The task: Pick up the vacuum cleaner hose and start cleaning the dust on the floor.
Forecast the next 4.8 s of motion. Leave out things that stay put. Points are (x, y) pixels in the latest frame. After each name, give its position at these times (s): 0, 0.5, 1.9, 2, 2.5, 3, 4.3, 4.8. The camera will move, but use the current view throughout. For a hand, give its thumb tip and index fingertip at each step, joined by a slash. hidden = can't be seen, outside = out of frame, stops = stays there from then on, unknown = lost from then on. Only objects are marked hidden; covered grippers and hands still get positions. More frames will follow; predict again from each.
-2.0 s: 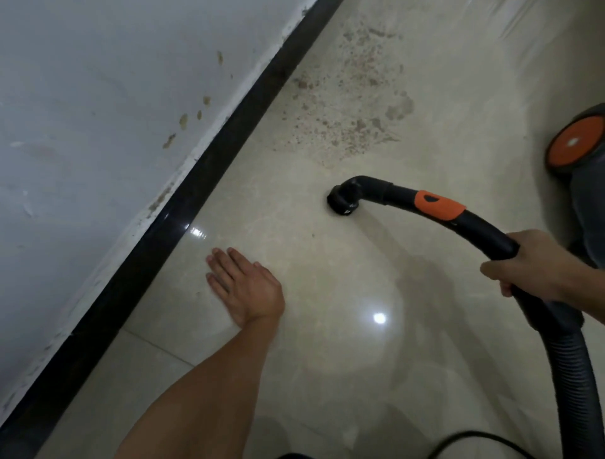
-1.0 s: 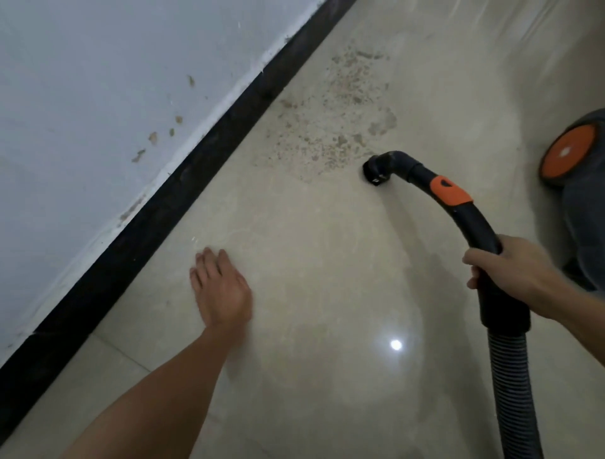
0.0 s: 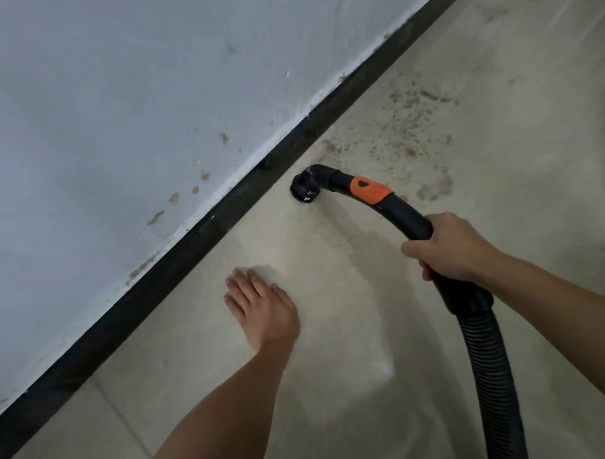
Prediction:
black vacuum hose with orange-trimmed handle and brush nozzle: (411, 222) (509, 291) (534, 308) (528, 299) (427, 204) (421, 196) (570, 285) (446, 176)
left hand: (272, 286)/(246, 274) (272, 290)/(248, 277) (282, 283)/(262, 266) (283, 284)/(262, 266) (285, 282)/(262, 263) (284, 280)/(261, 261) (321, 247)/(300, 230) (323, 245)/(300, 227)
right hand: (404, 249)/(412, 244) (503, 329)/(514, 327) (509, 334)/(517, 340) (501, 322)/(509, 326) (413, 231)/(422, 232) (413, 224)/(422, 220) (542, 307)/(551, 312) (430, 200)/(439, 197)

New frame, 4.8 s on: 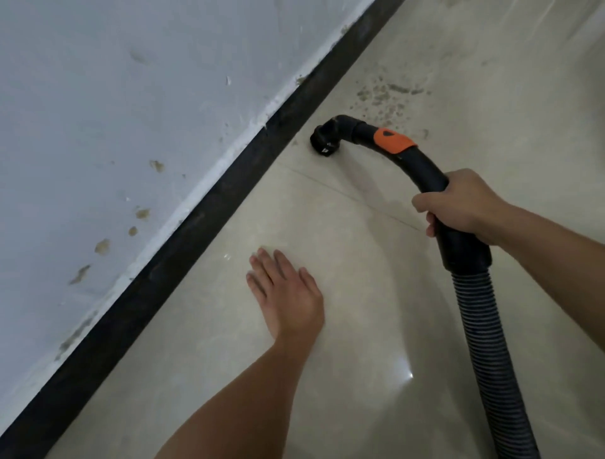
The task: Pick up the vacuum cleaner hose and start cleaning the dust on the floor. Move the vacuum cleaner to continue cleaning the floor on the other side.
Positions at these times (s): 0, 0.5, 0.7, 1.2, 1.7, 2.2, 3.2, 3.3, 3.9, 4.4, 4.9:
black vacuum hose with orange-trimmed handle and brush nozzle: (427, 176) (463, 178) (525, 212) (583, 257) (525, 212) (421, 148) (498, 214) (558, 244) outside outside hidden
left hand: (300, 270)/(273, 252) (299, 269)/(270, 251) (298, 269)/(270, 252) (298, 270)/(271, 254) (300, 270)/(271, 253) (300, 271)/(271, 255) (299, 270)/(271, 254) (299, 271)/(272, 254) (321, 316)/(305, 305) (456, 312)/(467, 374) unknown
right hand: (413, 205)/(422, 201) (453, 211)/(459, 205) (511, 246)/(523, 241) (558, 290)/(575, 299) (501, 240)/(510, 241) (406, 178)/(415, 175) (487, 245)/(497, 240) (539, 275)/(552, 273) outside outside unknown

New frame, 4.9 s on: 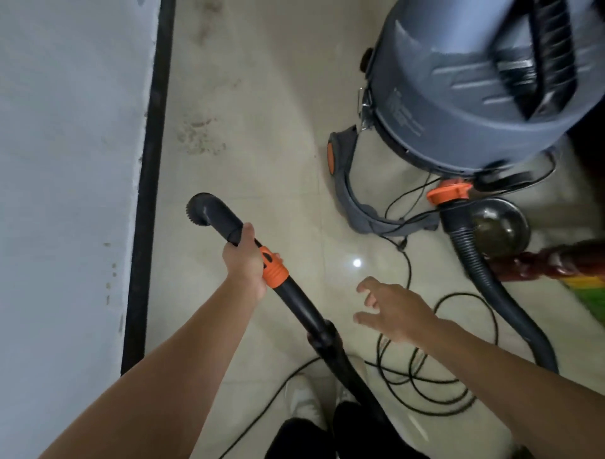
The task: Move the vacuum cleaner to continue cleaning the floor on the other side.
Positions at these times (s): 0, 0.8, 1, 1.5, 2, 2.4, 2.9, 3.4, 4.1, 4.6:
black vacuum hose with orange-trimmed handle and brush nozzle: (301, 307) (307, 197) (306, 173) (326, 27) outside (247, 32) (169, 81) (254, 73) (256, 113) (214, 119)
grey and steel canister vacuum cleaner with orange wheels: (463, 109) (463, 82) (455, 54) outside outside outside (216, 83) stops
left hand: (251, 225)/(255, 242) (293, 86)/(286, 115) (305, 72)/(296, 96) outside outside outside (116, 31)/(111, 36) (159, 128)/(163, 144) (191, 192)/(184, 193) (191, 200)/(185, 197)
right hand: (351, 315)/(356, 290) (453, 76)/(554, 26) (456, 39)/outside outside outside outside (164, 100)/(175, 88) (254, 91)/(259, 79) (257, 124)/(258, 118) (218, 130)/(218, 124)

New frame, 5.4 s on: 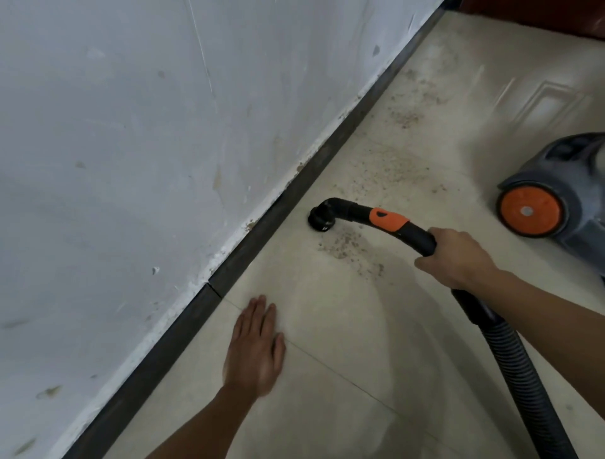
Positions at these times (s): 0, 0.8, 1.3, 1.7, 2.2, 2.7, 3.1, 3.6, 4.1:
black vacuum hose with orange-trimmed handle and brush nozzle: (422, 241) (475, 244) (482, 258) (518, 277) (543, 318) (493, 299) (400, 229) (411, 258) (468, 268)
right hand: (417, 262)/(424, 253) (468, 267)/(476, 259) (478, 282)/(486, 273) (514, 300)/(527, 292) (540, 344)/(545, 333) (489, 321)/(502, 314) (394, 250)/(403, 240) (405, 279)/(412, 270) (463, 291)/(471, 281)

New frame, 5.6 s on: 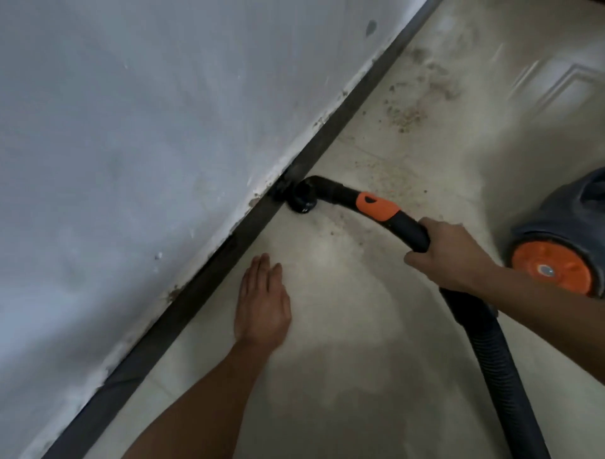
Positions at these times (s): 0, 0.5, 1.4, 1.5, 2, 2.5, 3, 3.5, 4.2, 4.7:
black vacuum hose with orange-trimmed handle and brush nozzle: (412, 233) (463, 256) (528, 316) (557, 312) (570, 353) (601, 367) (485, 208) (427, 180) (474, 189) (513, 222)
left hand: (278, 291)/(275, 270) (292, 311)/(281, 281) (334, 306)/(306, 282) (334, 307)/(305, 283) (328, 315)/(307, 286) (334, 301)/(319, 275) (346, 288)/(319, 263) stops
right hand: (407, 256)/(415, 244) (454, 279)/(468, 266) (519, 340)/(534, 325) (542, 338)/(555, 322) (554, 381)/(571, 370) (578, 396)/(590, 380) (471, 224)/(484, 195) (422, 198)/(419, 161) (467, 210)/(467, 171) (506, 244)/(492, 201)

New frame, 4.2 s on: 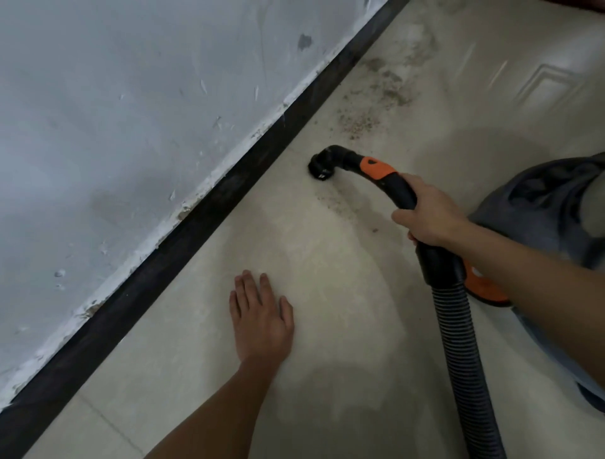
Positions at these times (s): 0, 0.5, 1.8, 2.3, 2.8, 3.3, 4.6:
black vacuum hose with orange-trimmed handle and brush nozzle: (402, 193) (434, 224) outside (485, 238) (408, 146) (376, 150) (418, 145)
left hand: (281, 297)/(259, 276) (281, 299)/(259, 275) (310, 316)/(296, 288) (291, 287)/(280, 261) (290, 250)/(273, 230) stops
right hand: (395, 214)/(395, 175) (428, 247)/(415, 204) outside (468, 254)/(493, 221) (392, 160)/(405, 139) (366, 169)/(361, 147) (408, 165)/(413, 144)

